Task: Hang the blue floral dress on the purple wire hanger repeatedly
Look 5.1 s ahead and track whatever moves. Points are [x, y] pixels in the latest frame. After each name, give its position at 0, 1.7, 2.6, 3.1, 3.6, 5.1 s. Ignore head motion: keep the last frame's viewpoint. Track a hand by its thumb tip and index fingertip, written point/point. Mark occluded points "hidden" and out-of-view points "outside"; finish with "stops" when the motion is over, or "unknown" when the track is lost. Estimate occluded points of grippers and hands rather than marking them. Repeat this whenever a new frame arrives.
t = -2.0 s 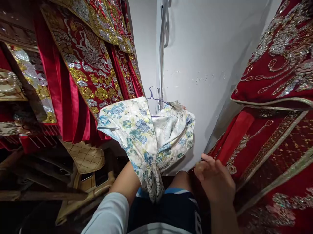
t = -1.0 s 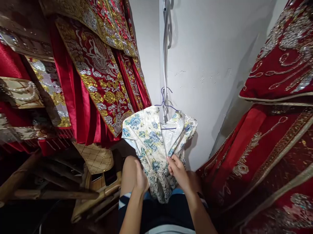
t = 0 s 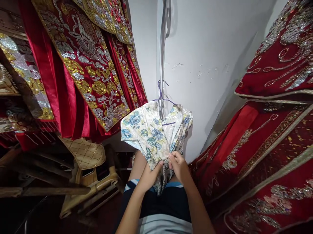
blue floral dress: [156, 138] [162, 143] [160, 138] [160, 162] [164, 175] [161, 148]
left hand: [163, 161]/[160, 152] [160, 138]/[162, 134] [122, 130]/[126, 137] [154, 142]/[156, 144] [160, 152]/[168, 151] [138, 139]/[130, 147]
right hand: [169, 154]/[170, 161] [164, 111]/[165, 114] [164, 140]/[166, 145] [164, 150]/[165, 156] [166, 150]/[162, 145] [177, 121]/[183, 127]

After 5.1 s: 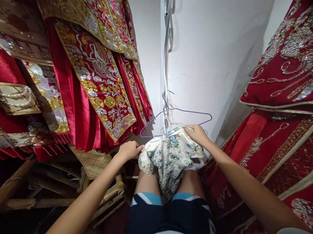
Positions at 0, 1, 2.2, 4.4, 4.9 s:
blue floral dress: [169, 156] [159, 148] [172, 145] [155, 136] [158, 137]
purple wire hanger: [172, 117] [172, 117] [165, 111] [169, 112] [169, 112]
left hand: [146, 147]/[138, 155] [147, 115]/[147, 117] [139, 127]/[135, 125] [155, 159]/[158, 153] [161, 154]/[157, 151]
right hand: [183, 127]/[190, 134] [182, 134]/[185, 126] [201, 127]/[194, 127] [167, 161]/[165, 158] [173, 154]/[173, 162]

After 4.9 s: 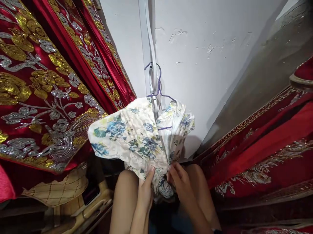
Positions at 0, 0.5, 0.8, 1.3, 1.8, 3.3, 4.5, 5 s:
blue floral dress: [146, 140] [147, 145] [149, 147] [150, 146] [154, 142] [165, 141] [172, 197] [187, 207]
left hand: [152, 166]/[146, 157] [158, 171]/[151, 158] [153, 171]/[148, 161] [165, 179]/[159, 171] [171, 178]/[171, 183] [120, 149]/[117, 148] [186, 197]/[193, 200] [202, 209]/[211, 202]
right hand: [169, 166]/[170, 176] [172, 169]/[175, 182] [171, 173]/[174, 188] [168, 173]/[171, 186] [170, 151]/[166, 157] [166, 164]/[167, 175] [178, 176]/[179, 183] [185, 177]/[188, 187]

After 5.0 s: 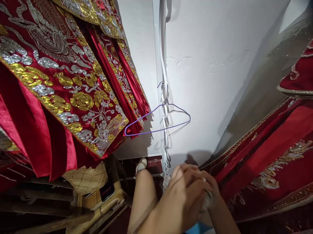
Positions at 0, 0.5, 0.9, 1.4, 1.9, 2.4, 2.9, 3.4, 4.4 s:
blue floral dress: [193, 195] [189, 201] [162, 164] [163, 161] [167, 159] [174, 153] [178, 149] [174, 147] [168, 151]
purple wire hanger: [161, 117] [161, 117] [161, 117] [161, 117] [181, 113] [170, 108] [167, 107] stops
right hand: [193, 172]/[196, 183] [205, 203]/[197, 185] [184, 134]/[177, 124] [192, 136]/[193, 137] [192, 140]/[187, 136] [207, 121]/[203, 122] unknown

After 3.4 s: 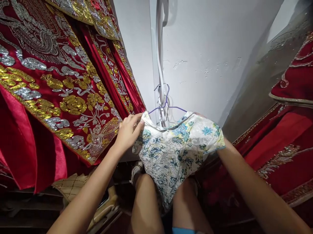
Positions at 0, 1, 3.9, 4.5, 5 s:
blue floral dress: [171, 151] [164, 155] [154, 161] [154, 159] [154, 158]
right hand: [198, 115]/[190, 118] [182, 118]/[183, 123] [184, 180]/[180, 181] [171, 162]/[173, 174] [174, 171]/[181, 185]

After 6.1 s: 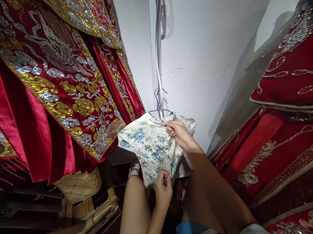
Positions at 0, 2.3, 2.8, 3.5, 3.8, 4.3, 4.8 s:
blue floral dress: [156, 146] [182, 188] [179, 194] [174, 181] [159, 165] [163, 157] [161, 158]
left hand: [169, 174]/[170, 178] [181, 191]/[183, 198] [180, 197]/[187, 198] [150, 194]/[146, 197] [130, 161]/[130, 164] [134, 148]/[133, 146] [138, 127]/[133, 122]

